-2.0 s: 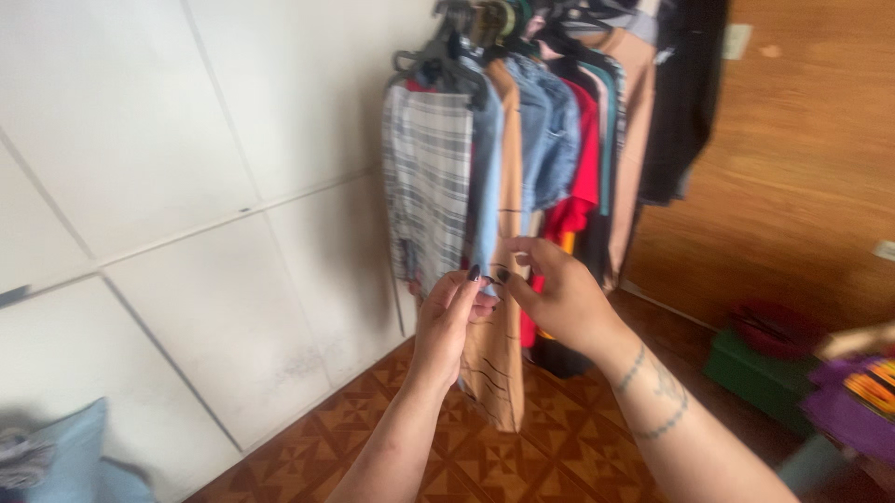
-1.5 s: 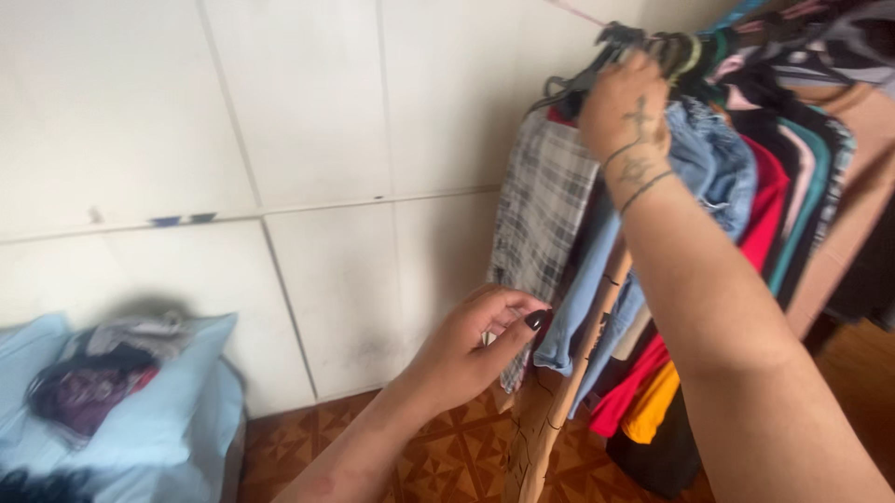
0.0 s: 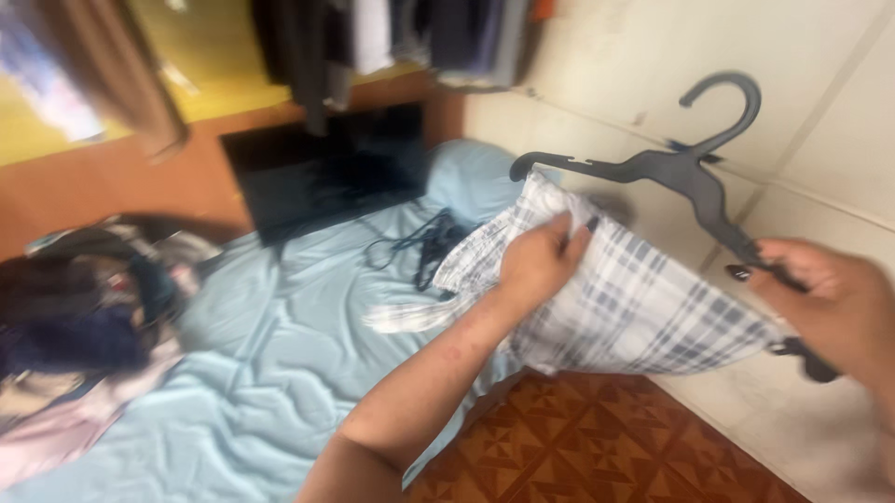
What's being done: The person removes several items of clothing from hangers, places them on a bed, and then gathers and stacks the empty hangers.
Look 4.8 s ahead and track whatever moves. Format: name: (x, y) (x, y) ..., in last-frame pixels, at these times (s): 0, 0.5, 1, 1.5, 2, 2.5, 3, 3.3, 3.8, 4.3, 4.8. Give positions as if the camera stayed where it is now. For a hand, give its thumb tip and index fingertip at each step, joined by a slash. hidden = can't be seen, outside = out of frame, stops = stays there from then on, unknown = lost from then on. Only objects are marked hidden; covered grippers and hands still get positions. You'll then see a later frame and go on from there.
gray plaid garment: (615, 293) (437, 376) (241, 452) (176, 276) stops
red dress with patterned hem: hidden hidden hidden hidden hidden hidden outside outside (519, 359) (248, 393) (115, 384)
black plastic hanger: (678, 182) (496, 313) (472, 354) (463, 314) hidden hidden hidden hidden hidden hidden hidden
black plastic hanger: hidden hidden hidden hidden outside outside outside outside (557, 285) (511, 336) (475, 285)
left hand: (589, 233)/(571, 235) (335, 322)/(355, 324) (204, 324)/(195, 332) (284, 292)/(260, 263) (476, 308)/(478, 283) (724, 394)/(747, 381) (843, 384)/(856, 363) outside (495, 282)/(506, 269) (59, 289)/(63, 283) (168, 246)/(155, 236)
right hand: (758, 277)/(751, 252) (531, 314)/(530, 328) (513, 361)/(501, 362) (489, 334)/(486, 338) (573, 276)/(599, 242) outside outside outside (589, 313)/(578, 313) (523, 340)/(521, 350) (508, 307)/(506, 312)

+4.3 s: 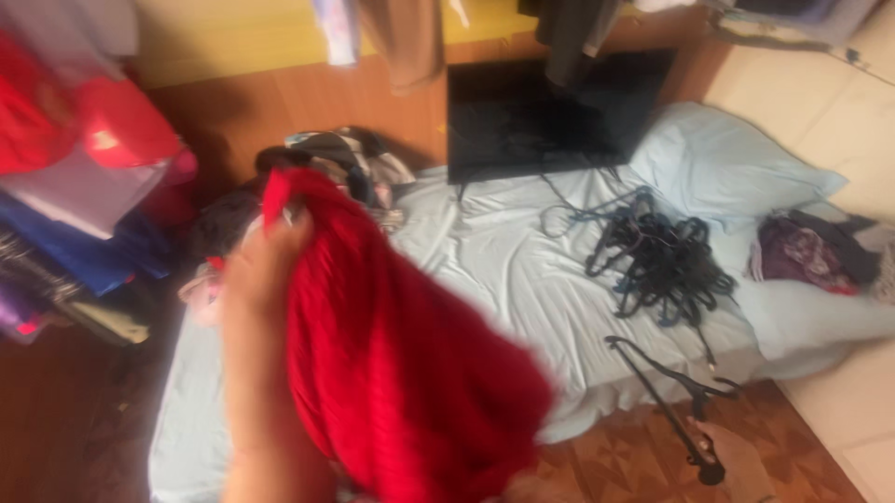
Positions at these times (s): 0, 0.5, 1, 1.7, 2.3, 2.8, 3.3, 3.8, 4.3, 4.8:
red dress with patterned hem: (406, 363) (276, 309) stops
light blue long denim shorts: hidden hidden hidden hidden hidden hidden outside (708, 446) (669, 429) (665, 460)
black plastic hanger: (674, 394) (650, 322) hidden hidden hidden hidden hidden hidden hidden hidden
black plastic hanger: hidden hidden hidden hidden hidden hidden outside (780, 350) (702, 328) (678, 316)
left hand: (297, 231)/(298, 223) (359, 190)/(350, 178) (633, 303)/(641, 273) outside outside outside outside (794, 332)/(762, 335) (671, 262)/(664, 280) (758, 397)/(742, 399)
right hand: (673, 394)/(667, 402) (669, 352)/(663, 355) (696, 302)/(727, 292) unknown

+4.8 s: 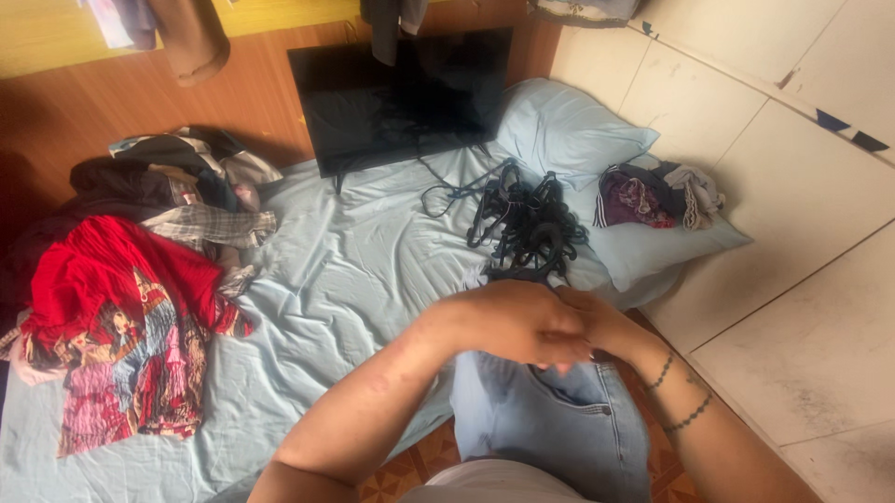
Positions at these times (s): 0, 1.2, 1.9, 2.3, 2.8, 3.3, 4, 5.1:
light blue long denim shorts: (552, 405) (556, 406) (534, 391) (493, 378) (406, 427) (144, 316) hidden hidden
black plastic hanger: (538, 272) hidden (497, 299) (515, 302) (570, 204) (494, 330) hidden hidden
left hand: (569, 331)/(563, 335) (602, 304)/(582, 304) (439, 267)/(423, 248) (385, 294)/(381, 288) (330, 410)/(313, 438) (56, 185)/outside (497, 244)/(495, 239) outside
right hand: (556, 314)/(544, 310) (555, 336)/(561, 340) (533, 339)/(535, 336) (546, 335)/(532, 334) (625, 201)/(626, 221) (508, 329)/(499, 325) (601, 265)/(595, 264) unknown

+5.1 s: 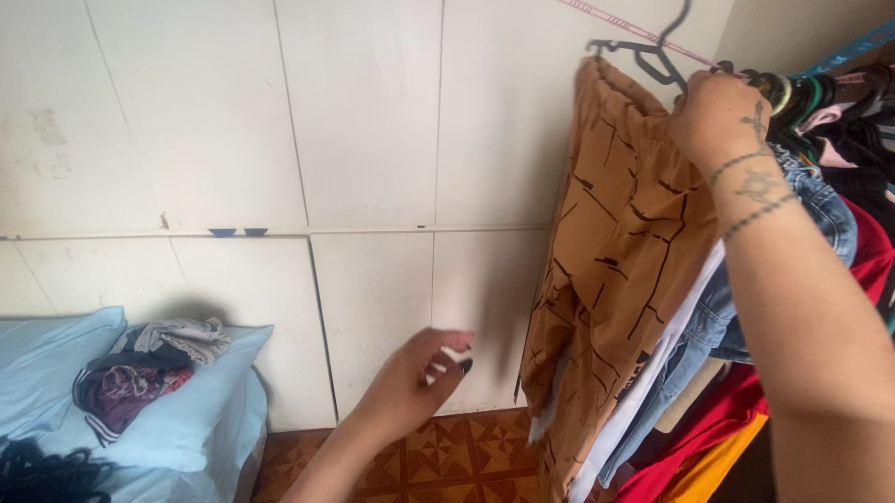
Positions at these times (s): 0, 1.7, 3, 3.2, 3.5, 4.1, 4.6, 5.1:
pale gray sweatpants: (657, 363) (657, 363) (657, 363) (619, 296) (634, 273) (560, 334) (459, 407) outside
thin black hanger: (660, 63) outside hidden hidden hidden hidden hidden hidden
black hanger with yellow size label: hidden hidden (698, 118) (688, 128) (713, 93) (559, 205) (497, 308) (418, 304)
right hand: (680, 113)/(695, 107) outside (683, 151)/(694, 131) (712, 139)/(726, 129) (727, 119)/(749, 108) (582, 236)/(605, 216) (521, 337)/(533, 315) (393, 317)/(385, 342)

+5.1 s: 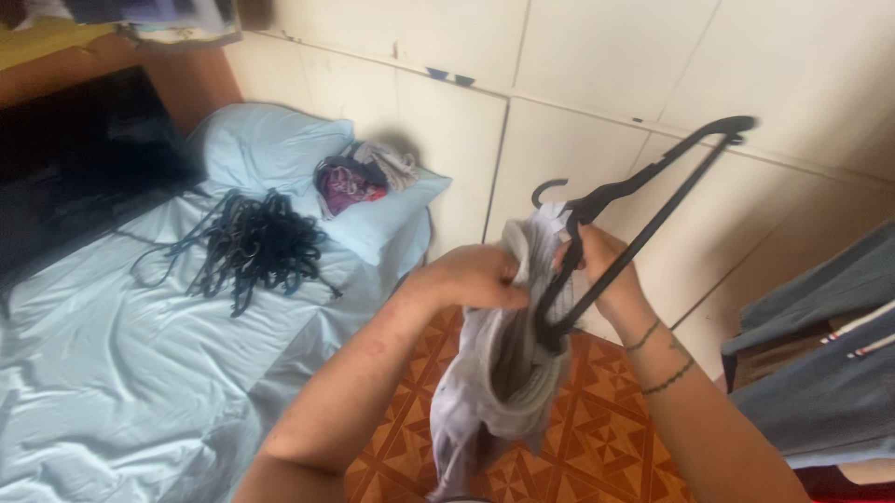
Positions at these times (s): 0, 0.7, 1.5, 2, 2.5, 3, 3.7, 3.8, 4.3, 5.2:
pale gray sweatpants: (496, 370) (147, 385) outside outside outside stops
blue jeans with white drawstring: (825, 356) (825, 356) (825, 356) (825, 356) (825, 356) (825, 356) outside outside outside (268, 311)
black hanger with yellow size label: (622, 224) (293, 318) (244, 336) (210, 382) (267, 277) hidden hidden hidden (219, 289) (219, 289)
black plastic hanger: hidden hidden hidden hidden hidden hidden outside outside outside (142, 291)
left hand: (517, 292)/(497, 290) (12, 292)/(49, 299) outside outside (184, 340)/(186, 330) (380, 247)/(392, 234) (823, 364)/(844, 363) (801, 348)/(819, 348) (749, 218)/(710, 183) (230, 183)/(233, 175)
right hand: (589, 226)/(569, 247) (298, 343)/(319, 339) (266, 361)/(265, 343) (201, 393)/(205, 355) (270, 284)/(280, 261) (457, 278)/(480, 251) outside outside outside (330, 285)/(349, 287)

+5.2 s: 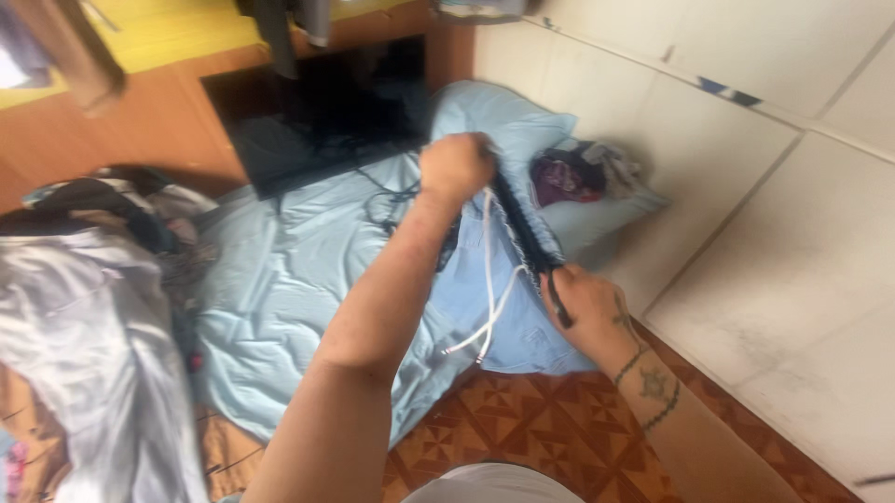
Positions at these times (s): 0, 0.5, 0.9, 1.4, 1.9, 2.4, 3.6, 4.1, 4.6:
blue jeans with white drawstring: (510, 286) (438, 352) (277, 421) (78, 386) (161, 388) stops
short blue denim shorts: hidden hidden hidden hidden hidden hidden outside (735, 311) (522, 291)
black plastic hanger: (531, 245) (497, 260) (413, 321) (371, 333) (426, 289) hidden (464, 260) (464, 260) hidden
black plastic hanger: hidden hidden hidden hidden hidden hidden outside (783, 213) (541, 237)
left hand: (488, 162)/(490, 155) (407, 272)/(403, 286) (182, 381)/(222, 362) outside (361, 273)/(362, 262) (744, 313)/(763, 304) outside (721, 226)/(656, 189) (483, 204)/(477, 191)
right hand: (545, 281)/(560, 288) (529, 228)/(518, 237) (422, 270)/(408, 289) (380, 358)/(379, 346) (451, 289)/(462, 280) outside outside (771, 268)/(781, 232) (558, 282)/(562, 261)

